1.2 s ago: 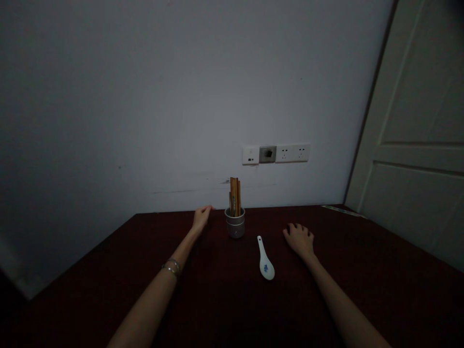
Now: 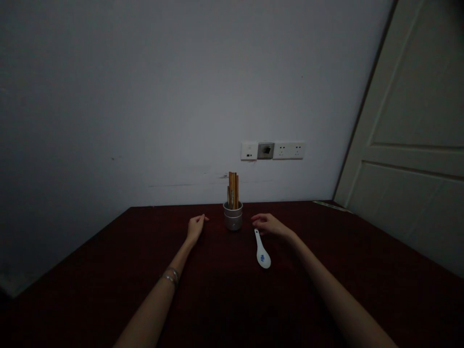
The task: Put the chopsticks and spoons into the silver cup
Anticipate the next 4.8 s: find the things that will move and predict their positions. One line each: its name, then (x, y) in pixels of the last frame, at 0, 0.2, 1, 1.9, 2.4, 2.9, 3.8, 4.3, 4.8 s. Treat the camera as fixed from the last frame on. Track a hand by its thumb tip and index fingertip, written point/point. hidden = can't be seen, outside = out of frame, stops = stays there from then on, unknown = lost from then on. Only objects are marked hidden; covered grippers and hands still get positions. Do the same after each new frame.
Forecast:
white ceramic spoon with blue flower: (261, 250) (261, 250) (262, 251) (258, 227) stops
right hand: (253, 224)/(252, 220) (254, 229)/(252, 225) (255, 233)/(253, 230) (255, 208)/(253, 206) (254, 209)/(251, 207) (255, 209)/(252, 207) (254, 208)/(250, 208) stops

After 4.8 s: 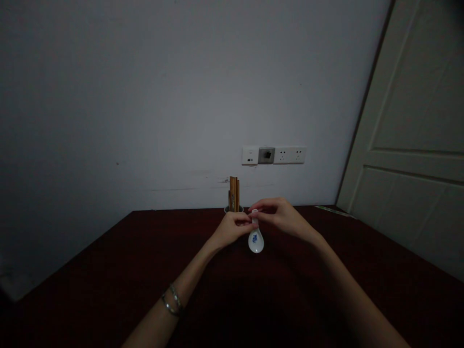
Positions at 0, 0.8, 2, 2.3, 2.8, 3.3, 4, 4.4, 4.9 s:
white ceramic spoon with blue flower: (256, 234) (255, 233) (255, 234) (255, 233) (254, 232) (248, 225) (247, 220) (253, 222) (250, 220)
left hand: (258, 226)/(253, 231) (257, 225)/(252, 232) (258, 225)/(253, 233) (258, 225)/(253, 233) (256, 223)/(255, 228) (248, 216)/(248, 219) (244, 214)/(244, 215) (247, 231)/(248, 233) (252, 233)/(250, 238)
right hand: (253, 214)/(249, 215) (252, 214)/(249, 215) (253, 215)/(248, 216) (253, 216)/(248, 215) (253, 214)/(248, 207) (254, 243)/(254, 242) (259, 226)/(260, 231) (261, 210)/(260, 216) (256, 208)/(252, 209)

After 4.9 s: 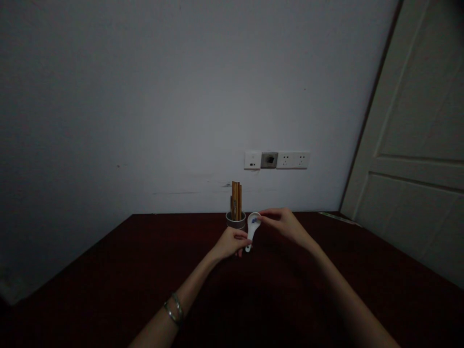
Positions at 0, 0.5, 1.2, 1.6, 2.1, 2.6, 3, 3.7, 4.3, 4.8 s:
white ceramic spoon with blue flower: (252, 228) (251, 230) (240, 202) (237, 212) (238, 216) stops
left hand: (254, 242)/(253, 247) (253, 243)/(252, 249) (216, 227)/(216, 235) (212, 230)/(214, 237) (212, 231)/(213, 238) (213, 230)/(214, 238) (212, 231)/(214, 238) (212, 231)/(213, 238) (220, 205)/(221, 208) (232, 205)/(233, 206)
right hand: (259, 217)/(255, 217) (256, 217)/(254, 219) (245, 192)/(247, 195) (241, 204)/(244, 207) (241, 210)/(244, 214) (242, 212)/(245, 217) (244, 214)/(244, 217) (243, 216)/(245, 217) (248, 206)/(249, 209) (250, 205)/(250, 209)

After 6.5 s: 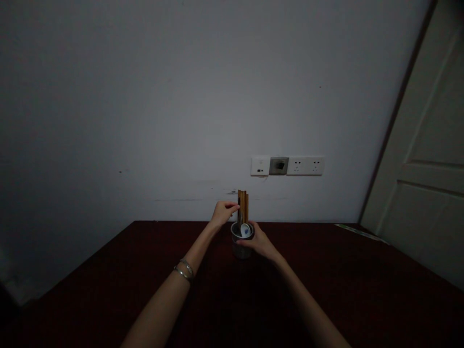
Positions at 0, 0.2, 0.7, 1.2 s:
metal spoon: (240, 217) (240, 215) (241, 200) (265, 225)
left hand: (239, 206)/(240, 207) (239, 203)/(240, 203) (242, 185)/(242, 184) (260, 205)/(261, 204)

